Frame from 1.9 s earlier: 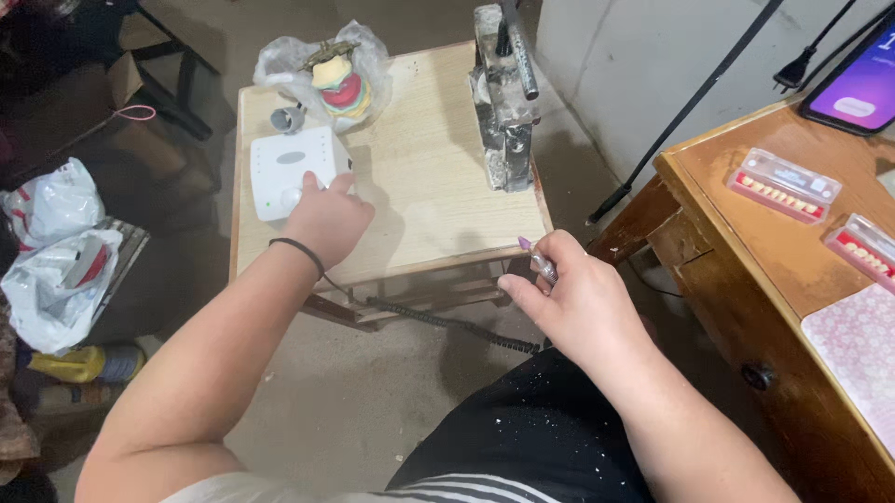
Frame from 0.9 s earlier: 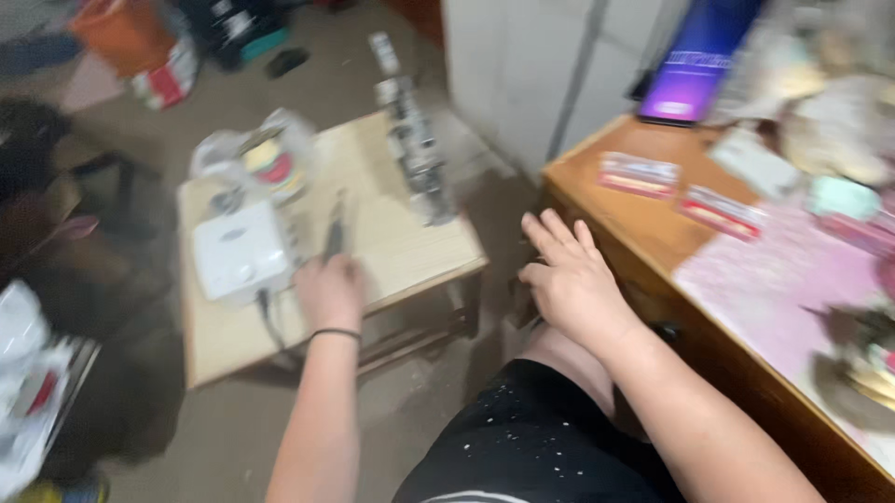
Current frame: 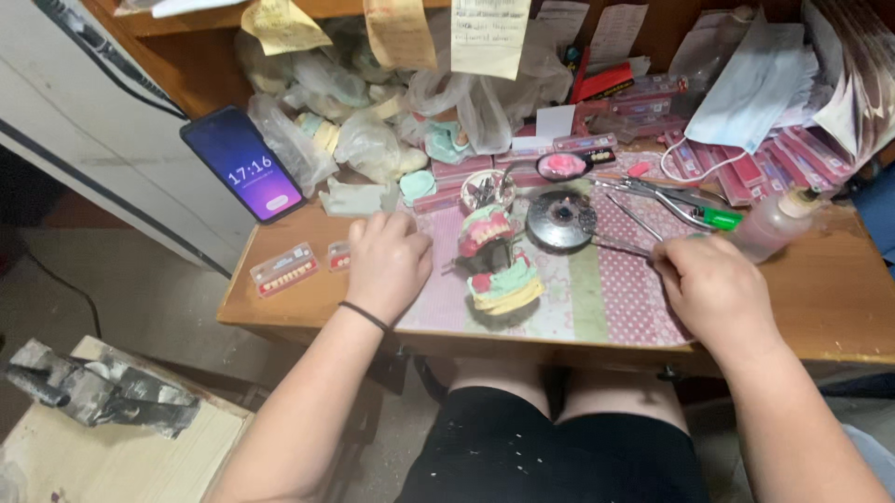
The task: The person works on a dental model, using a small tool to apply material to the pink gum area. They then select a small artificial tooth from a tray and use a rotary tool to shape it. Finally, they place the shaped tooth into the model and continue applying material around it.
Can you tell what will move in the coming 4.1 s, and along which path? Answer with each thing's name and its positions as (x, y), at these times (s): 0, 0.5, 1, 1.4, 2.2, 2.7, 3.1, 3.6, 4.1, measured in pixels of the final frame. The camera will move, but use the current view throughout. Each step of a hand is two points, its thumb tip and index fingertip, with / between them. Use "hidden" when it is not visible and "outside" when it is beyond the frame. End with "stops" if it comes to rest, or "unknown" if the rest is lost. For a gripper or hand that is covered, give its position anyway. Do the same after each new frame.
dental model on hinged articulator: (496, 263) (496, 263) (496, 269) (519, 284) (517, 308) stops
metal wax carving tool: (629, 251) (617, 266) (623, 219) (626, 205) (610, 170) (619, 205) (575, 216) (548, 241) (567, 235)
left hand: (426, 244)/(423, 249) (410, 235)/(447, 199) (488, 252)/(504, 201) (498, 253)/(508, 204) (498, 265)/(514, 224) (495, 267)/(508, 234) stops
right hand: (659, 265)/(660, 262) (629, 288)/(625, 255) (626, 217)/(603, 207) (640, 211)/(628, 210) (634, 181)/(623, 181) (645, 215)/(630, 215) (609, 235)/(596, 233) (577, 275)/(566, 264) (590, 268)/(580, 257)

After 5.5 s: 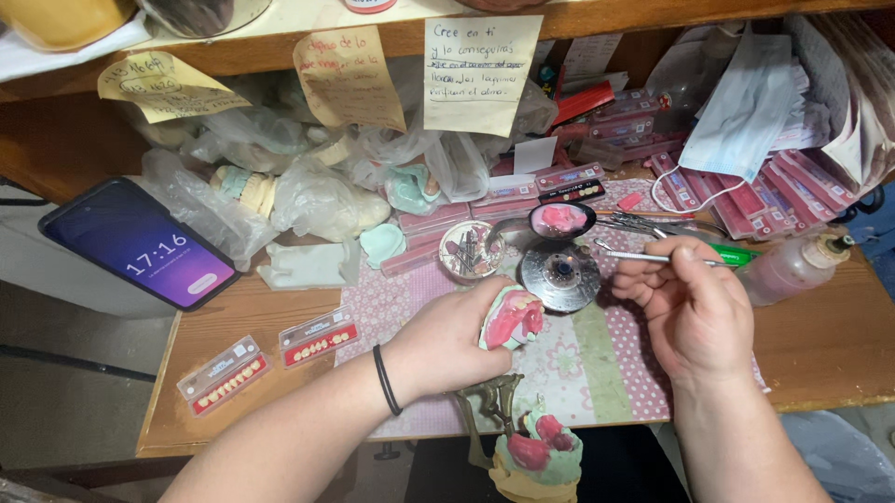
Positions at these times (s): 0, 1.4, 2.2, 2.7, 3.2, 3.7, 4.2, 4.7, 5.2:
dental model on hinged articulator: (520, 388) (522, 390) (522, 385) (521, 385) (522, 385) (519, 385) (515, 385) (517, 392) (353, 426)
metal wax carving tool: (664, 258) (643, 364) (661, 313) (687, 251) (678, 259) (668, 279) (718, 255) (644, 298) (631, 336)
left hand: (505, 359)/(516, 306) (508, 359)/(515, 315) (507, 357)/(525, 297) (506, 355)/(525, 301) (507, 355)/(524, 299) (511, 354)/(528, 294) (503, 352)/(523, 310) (505, 359)/(533, 295) (341, 380)/(360, 310)
right hand: (679, 249)/(652, 249) (632, 358)/(606, 341) (659, 248)/(655, 297) (679, 183)/(673, 239) (676, 192)/(673, 235) (644, 224)/(647, 266) (758, 213)/(711, 236) (657, 313)/(643, 296) (561, 360)/(560, 350)

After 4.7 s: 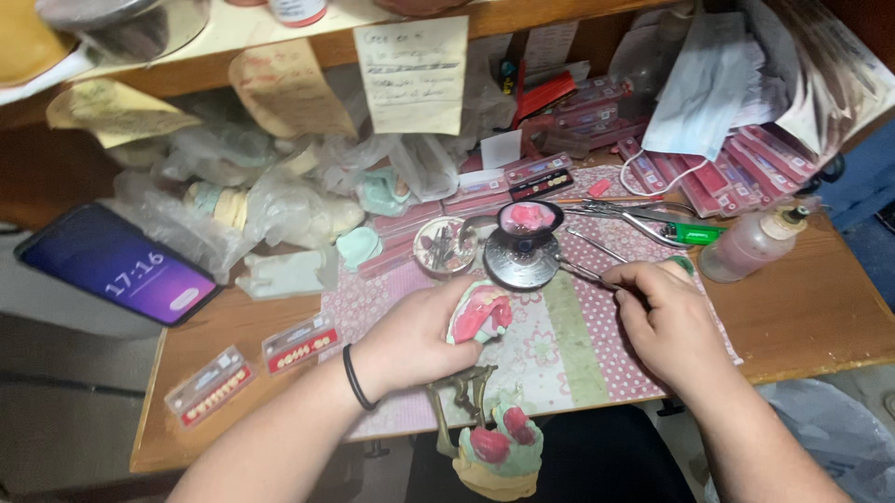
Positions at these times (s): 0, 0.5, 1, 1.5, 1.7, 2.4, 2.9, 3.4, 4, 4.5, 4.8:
dental model on hinged articulator: (487, 380) (321, 424) (321, 448) (335, 441) (357, 435) (473, 380) (457, 382) (449, 385) stops
metal wax carving tool: (598, 279) (590, 302) stops
small artificial tooth: hidden hidden hidden hidden hidden hidden (525, 316) (488, 334) (483, 337) stops
left hand: (472, 349)/(497, 286) (306, 381)/(322, 312) (302, 418)/(309, 347) (320, 409)/(333, 339) (346, 402)/(363, 327) (469, 351)/(494, 311) (458, 351)/(505, 317) (453, 353)/(508, 311) (456, 353)/(479, 332) (450, 355)/(483, 336) (454, 353)/(492, 331)
right hand: (622, 294)/(608, 278) (529, 346)/(528, 336) (389, 328)/(384, 323) (400, 324)/(406, 311) (452, 319)/(455, 307) (586, 329)/(591, 313) (532, 324)/(532, 310) (498, 339)/(492, 325) (488, 345)/(485, 328) (485, 351)/(485, 340) (487, 352)/(484, 341)

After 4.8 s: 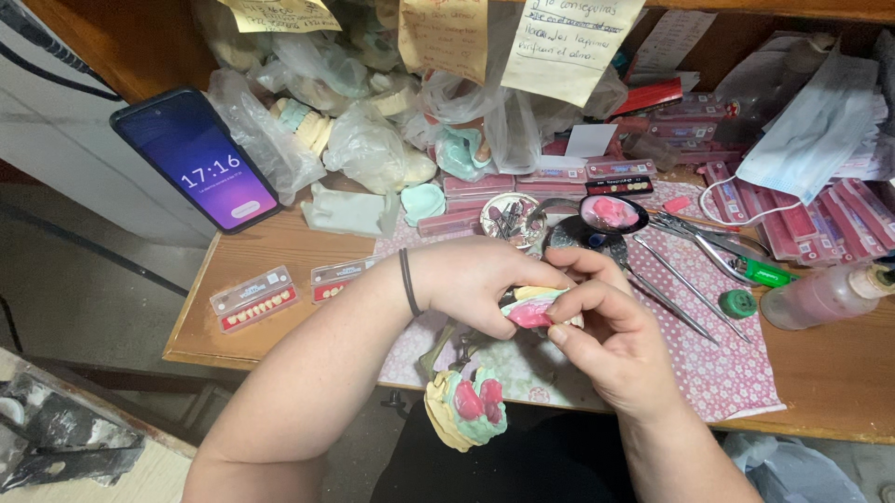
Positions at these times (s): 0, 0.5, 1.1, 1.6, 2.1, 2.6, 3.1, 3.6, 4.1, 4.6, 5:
left hand: (513, 326)/(557, 315) (512, 328)/(549, 314) (513, 329)/(562, 315) (515, 341)/(568, 305) (515, 340)/(570, 305) (513, 340)/(562, 310) (517, 343)/(570, 309) (516, 342)/(560, 315) (513, 341)/(567, 306) (516, 330)/(566, 288) (520, 328)/(564, 287)
right hand: (554, 333)/(554, 322) (553, 330)/(554, 319) (553, 332)/(555, 323) (555, 331)/(557, 321) (555, 329)/(559, 310) (554, 328)/(555, 317) (551, 329)/(557, 318) (552, 329)/(556, 320) (552, 330)/(557, 314) (566, 314)/(574, 269) (565, 314)/(573, 276)

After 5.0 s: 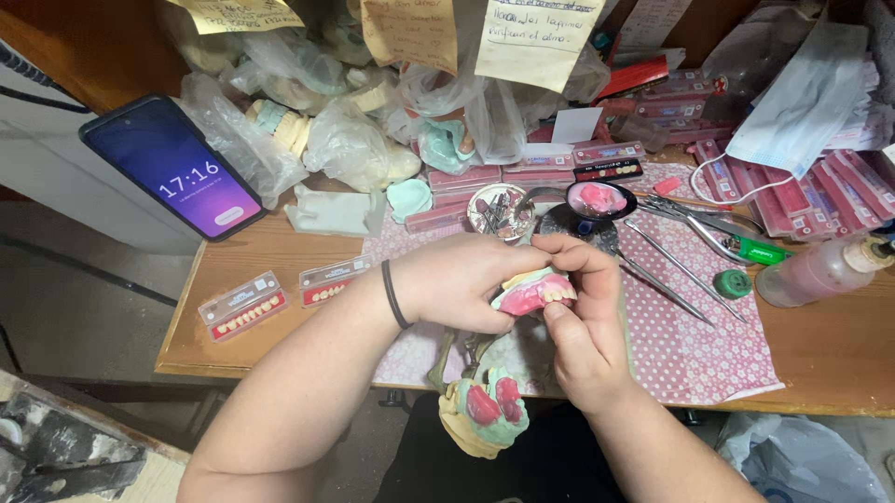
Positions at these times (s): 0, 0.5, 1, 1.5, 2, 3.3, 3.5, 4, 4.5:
dental model on hinged articulator: (506, 352) (515, 349) (515, 349) (509, 342) (509, 342) (518, 370) (518, 369) (517, 358) (520, 351)
left hand: (510, 322)/(553, 277) (511, 318)/(543, 274) (513, 315)/(536, 277) (511, 311)/(564, 261) (507, 314)/(559, 276) (506, 308)/(540, 289) (503, 307)/(541, 288) (504, 311)/(538, 278) (474, 362)/(473, 357)
right hand: (553, 306)/(559, 266) (550, 299)/(556, 263) (553, 296)/(556, 266) (612, 304)/(607, 266) (632, 194)/(613, 172) (523, 461)/(561, 282) (524, 460)/(557, 285) (526, 438)/(552, 287) (521, 436)/(546, 291)

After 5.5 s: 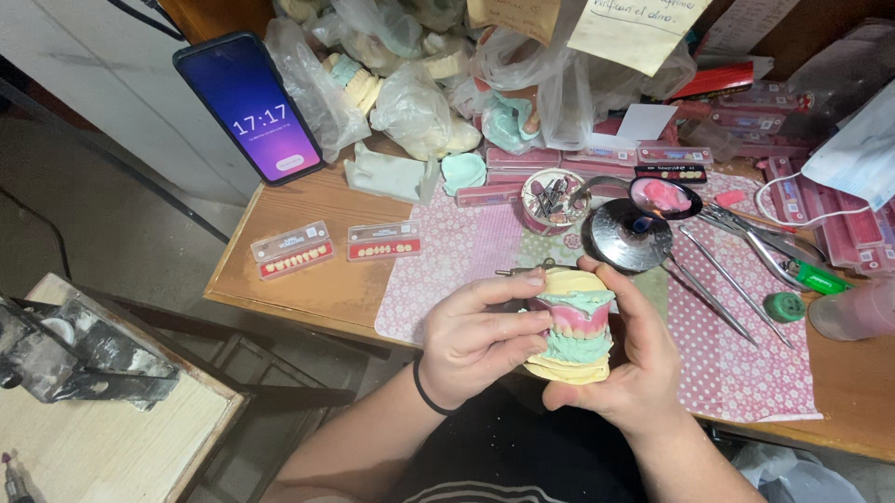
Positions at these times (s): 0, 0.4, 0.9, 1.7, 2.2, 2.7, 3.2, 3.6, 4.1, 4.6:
dental model on hinged articulator: (571, 326) (573, 326) (568, 326) (564, 326) (563, 328) (562, 328) (586, 336) (588, 333) (584, 320) (600, 316)
metal wax carving tool: (715, 303) (715, 303) (715, 303) (715, 303) (715, 303) (715, 303) (715, 303) (715, 303) (715, 303) (700, 290)
left hand: (538, 343)/(544, 319) (539, 344)/(546, 320) (535, 332)/(546, 271) (539, 335)/(562, 280) (521, 321)/(561, 283) (535, 313)/(559, 285) (535, 326)/(570, 281) (531, 324)/(613, 263) (558, 301)/(575, 233) (573, 289)/(586, 234)
right hand: (559, 405)/(605, 273) (557, 406)/(605, 272) (545, 403)/(603, 275) (539, 398)/(596, 277) (548, 404)/(594, 272) (549, 400)/(591, 273) (614, 399)/(603, 271) (623, 372)/(598, 275) (617, 384)/(612, 260) (717, 321)/(724, 319)

